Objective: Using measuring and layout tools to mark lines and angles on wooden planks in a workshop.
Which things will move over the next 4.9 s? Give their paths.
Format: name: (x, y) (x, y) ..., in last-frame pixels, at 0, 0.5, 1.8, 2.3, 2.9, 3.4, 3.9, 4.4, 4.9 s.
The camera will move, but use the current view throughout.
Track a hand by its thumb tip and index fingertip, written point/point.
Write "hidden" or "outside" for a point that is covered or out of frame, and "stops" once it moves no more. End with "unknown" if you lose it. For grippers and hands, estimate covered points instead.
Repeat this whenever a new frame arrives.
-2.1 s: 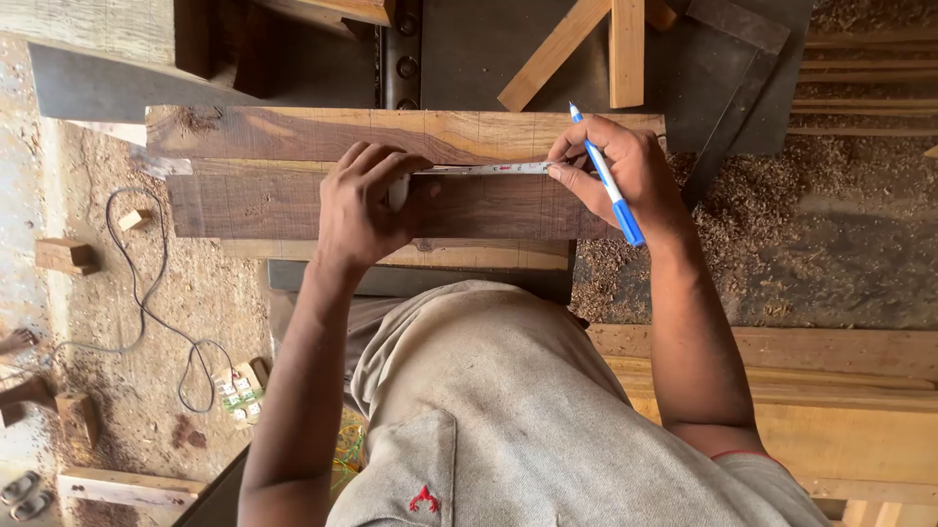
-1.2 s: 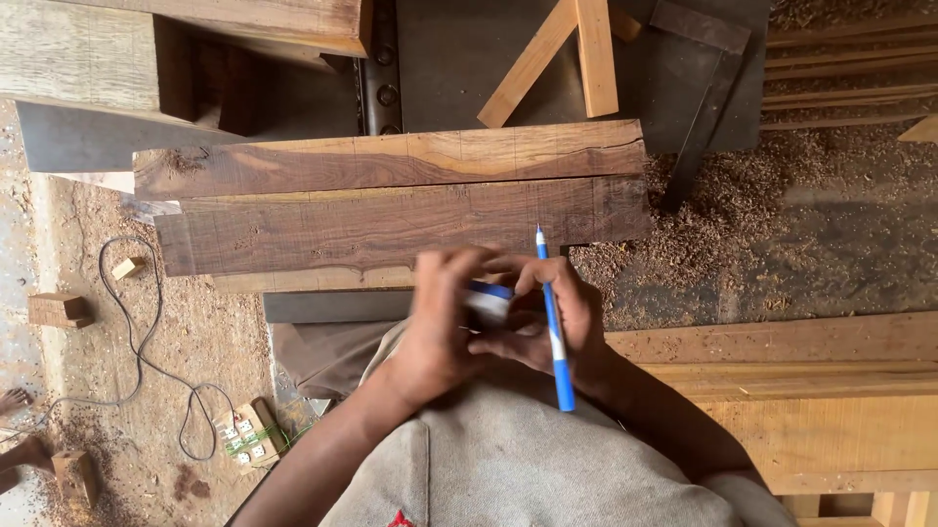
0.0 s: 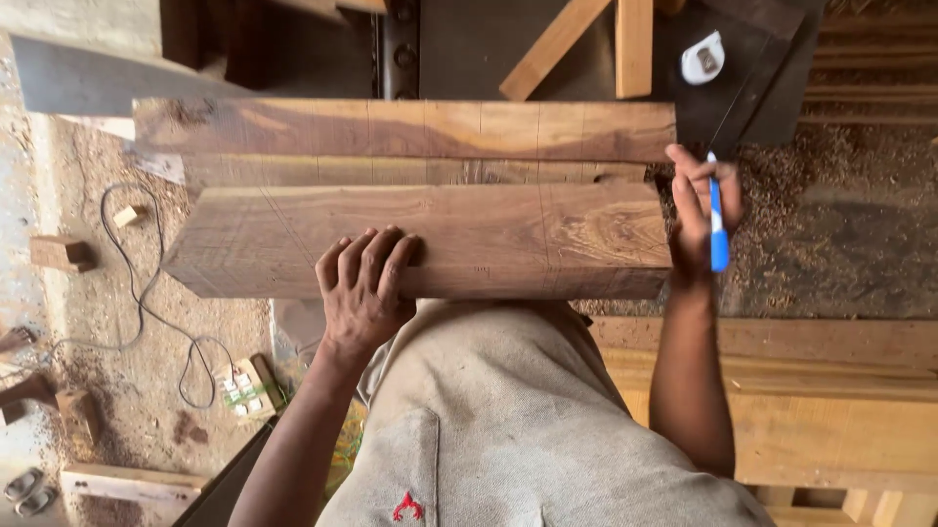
blue and white pen: (717, 214) (715, 197) (725, 142) (756, 143) (676, 311) (508, 309) (665, 200) (556, 112) (506, 136)
dark brown wooden plank: (425, 242) (425, 219) (412, 193) (415, 201) (406, 186) (400, 179) stops
metal try square: (765, 66) (765, 66) (765, 66) (758, 102) (618, 203) (386, 160) (408, 150) (376, 73) (357, 50)
left hand: (398, 284)/(409, 237) (389, 252)/(413, 204) (418, 254)/(411, 175) (392, 274)/(434, 154) (369, 176)/(402, 168) (328, 175)/(288, 105) (392, 152)/(364, 104) (398, 127)/(387, 70) (400, 119)/(388, 68)
right hand: (678, 170)/(686, 169) (669, 187)/(687, 163) (698, 130)/(747, 129) (726, 134)/(756, 131) (607, 263)/(649, 279) (460, 275)/(488, 281) (614, 150)/(584, 140) (499, 103)/(493, 92) (477, 123)/(463, 95)

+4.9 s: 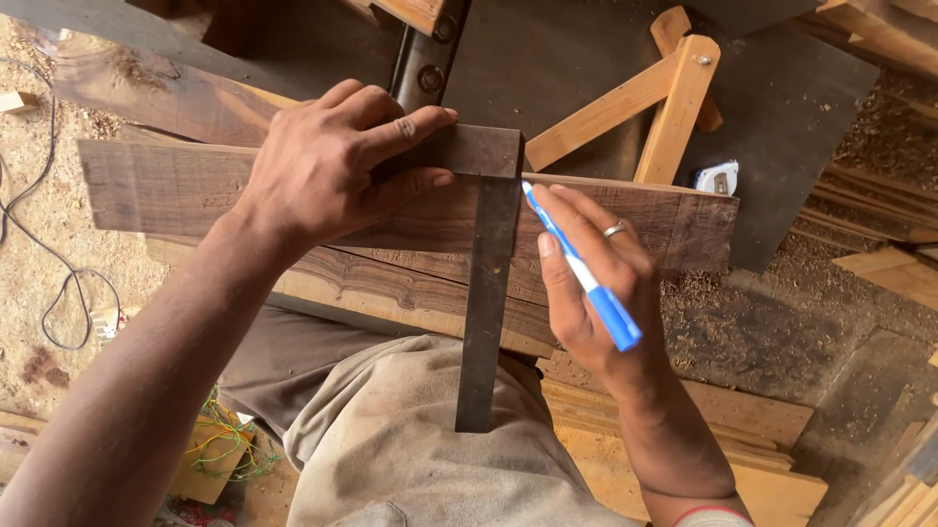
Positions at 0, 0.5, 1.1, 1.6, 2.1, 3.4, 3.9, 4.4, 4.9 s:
blue and white pen: (579, 266) (567, 300) (603, 265) (563, 291) (552, 279) (591, 278) (585, 279) (485, 260) (477, 302)
metal try square: (495, 227) (494, 234) (494, 232) (490, 235) (485, 245) (400, 240) (403, 232) (400, 234) (399, 246)
left hand: (444, 175)/(449, 108) (441, 181)/(446, 113) (442, 181)/(446, 112) (439, 179)/(444, 113) (435, 187)/(437, 121) (352, 187)/(339, 121) (349, 182)/(348, 113) (348, 181)/(345, 114) (343, 185)/(341, 121)
right hand: (547, 233)/(542, 193) (538, 266)/(533, 225) (570, 237)/(560, 195) (534, 261)/(533, 218) (526, 247)/(525, 204) (552, 245)/(533, 208) (554, 244)/(538, 205) (445, 232)/(434, 191) (446, 264)/(437, 229)

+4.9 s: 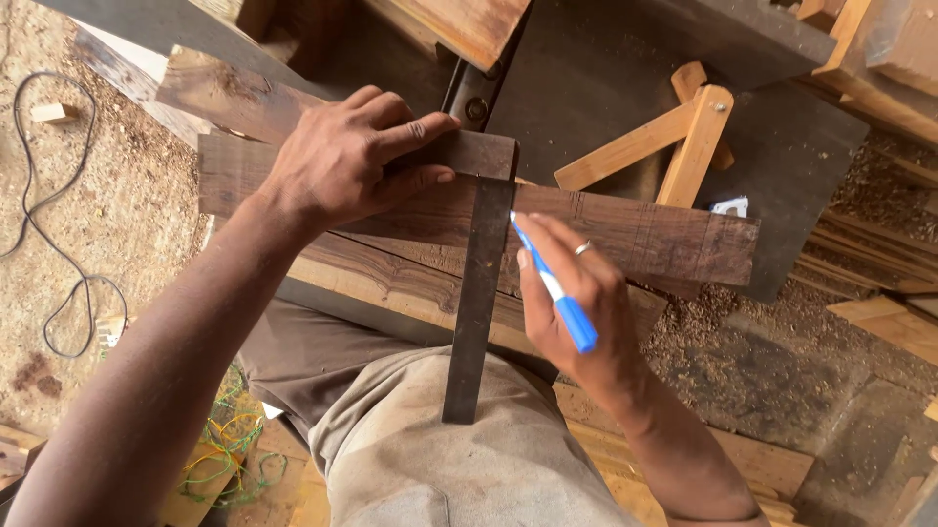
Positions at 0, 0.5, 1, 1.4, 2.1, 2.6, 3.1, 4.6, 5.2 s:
blue and white pen: (553, 283) (590, 254) (581, 255) (574, 253) (540, 255) (548, 273) (770, 309) (764, 255) (780, 286)
dark brown wooden plank: (478, 215) (478, 215) (478, 215) (478, 215) (478, 215) (478, 215) (478, 215) (509, 265) (506, 253)
metal try square: (490, 227) (487, 226) (486, 227) (485, 227) (485, 231) (485, 232) (402, 213) (170, 268) (277, 206)
left hand: (443, 172)/(450, 118) (443, 173)/(449, 115) (443, 175)/(451, 117) (443, 175)/(449, 118) (442, 176)/(446, 119) (440, 173)/(446, 116) (352, 156)/(354, 103) (86, 229)/(56, 167) (181, 175)/(148, 124)
right hand: (527, 247)/(522, 216) (557, 229)/(545, 195) (548, 229)/(541, 195) (542, 227)/(535, 194) (522, 225)/(521, 192) (523, 242)/(521, 207) (743, 271)/(732, 228) (757, 286)/(759, 274) (736, 245)/(738, 245)

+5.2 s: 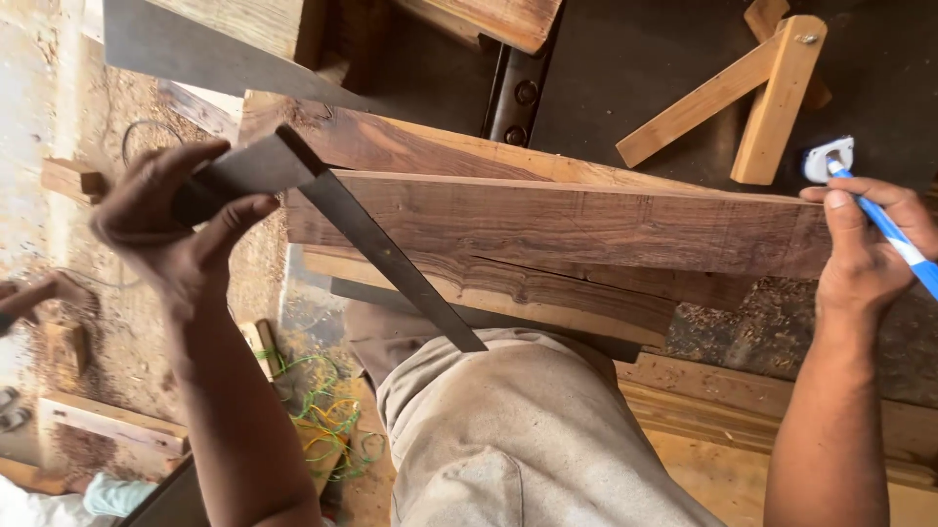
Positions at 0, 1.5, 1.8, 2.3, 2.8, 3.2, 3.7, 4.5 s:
blue and white pen: (893, 237) (497, 308) (470, 301) (471, 299) (470, 297) (468, 292) (470, 292) (473, 303)
dark brown wooden plank: (564, 224) (492, 227) stops
metal try square: (346, 214) (423, 258) (436, 268) (438, 271) (440, 270) stops
left hand: (257, 198)/(218, 150) (374, 221)/(375, 162) (388, 231)/(393, 165) (390, 231)/(397, 164) (392, 232)/(398, 165) stops
right hand: (836, 195)/(838, 194) (492, 294)/(499, 279) (470, 278)/(480, 264) (469, 277)/(478, 259) (468, 272)/(479, 254) (468, 264)/(478, 241) (469, 263)/(477, 241) (469, 279)/(479, 257)

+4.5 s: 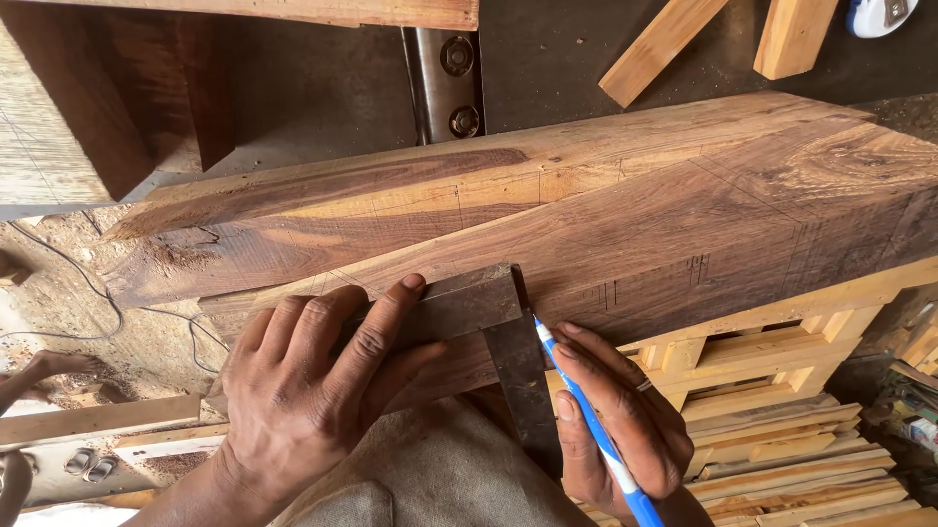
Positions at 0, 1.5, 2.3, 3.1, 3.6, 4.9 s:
blue and white pen: (598, 430) (627, 513) outside outside outside (639, 308)
dark brown wooden plank: (575, 259) (575, 259) (575, 259) (575, 259) (501, 219) (392, 141)
metal try square: (517, 356) (549, 511) (928, 56) outside stops
wooden bevel gauge: (718, 18) (718, 18) (718, 18) (718, 18) outside (503, 344)
left hand: (432, 356)/(407, 277) outside outside (514, 425)/(488, 430) (515, 324)/(462, 266) (556, 371)/(526, 320)
right hand: (569, 384)/(570, 348) (542, 464)/(611, 474) (890, 82)/outside outside outside (595, 297)/(617, 310)

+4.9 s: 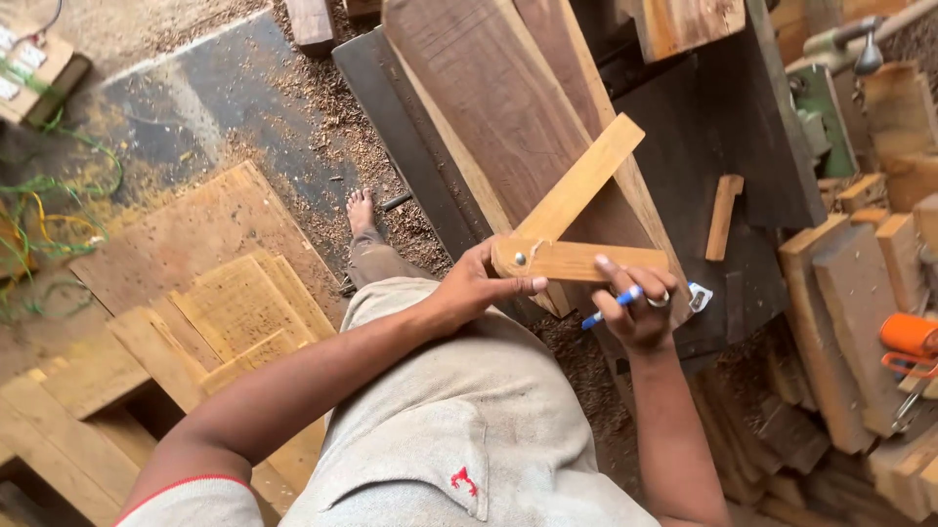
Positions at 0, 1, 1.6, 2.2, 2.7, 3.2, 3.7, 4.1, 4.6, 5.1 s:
blue and white pen: (611, 307) (609, 358) (633, 341) (642, 407) (636, 416) (653, 409) (643, 400) (635, 402) (633, 407) (650, 399)
wooden bevel gauge: (564, 227) (607, 235) (571, 211) (567, 252) (555, 248) (561, 205) (564, 199) (567, 189) stops
left hand: (540, 286)/(539, 256) (567, 305)/(576, 232) (525, 265)/(566, 234) (503, 264)/(563, 272) (507, 252)/(573, 282) (506, 210)/(582, 236) (507, 238)/(591, 235) (522, 223)/(590, 233) (520, 222)/(591, 231) (513, 222)/(591, 228)
right hand: (594, 282)/(600, 297) (596, 320)/(616, 321) (612, 302)/(640, 306) (636, 365)/(655, 374) (622, 373)/(641, 383) (643, 369)/(658, 374) (635, 361)/(647, 363) (629, 364)/(641, 366) (633, 371)/(640, 369) (651, 371)/(644, 359)

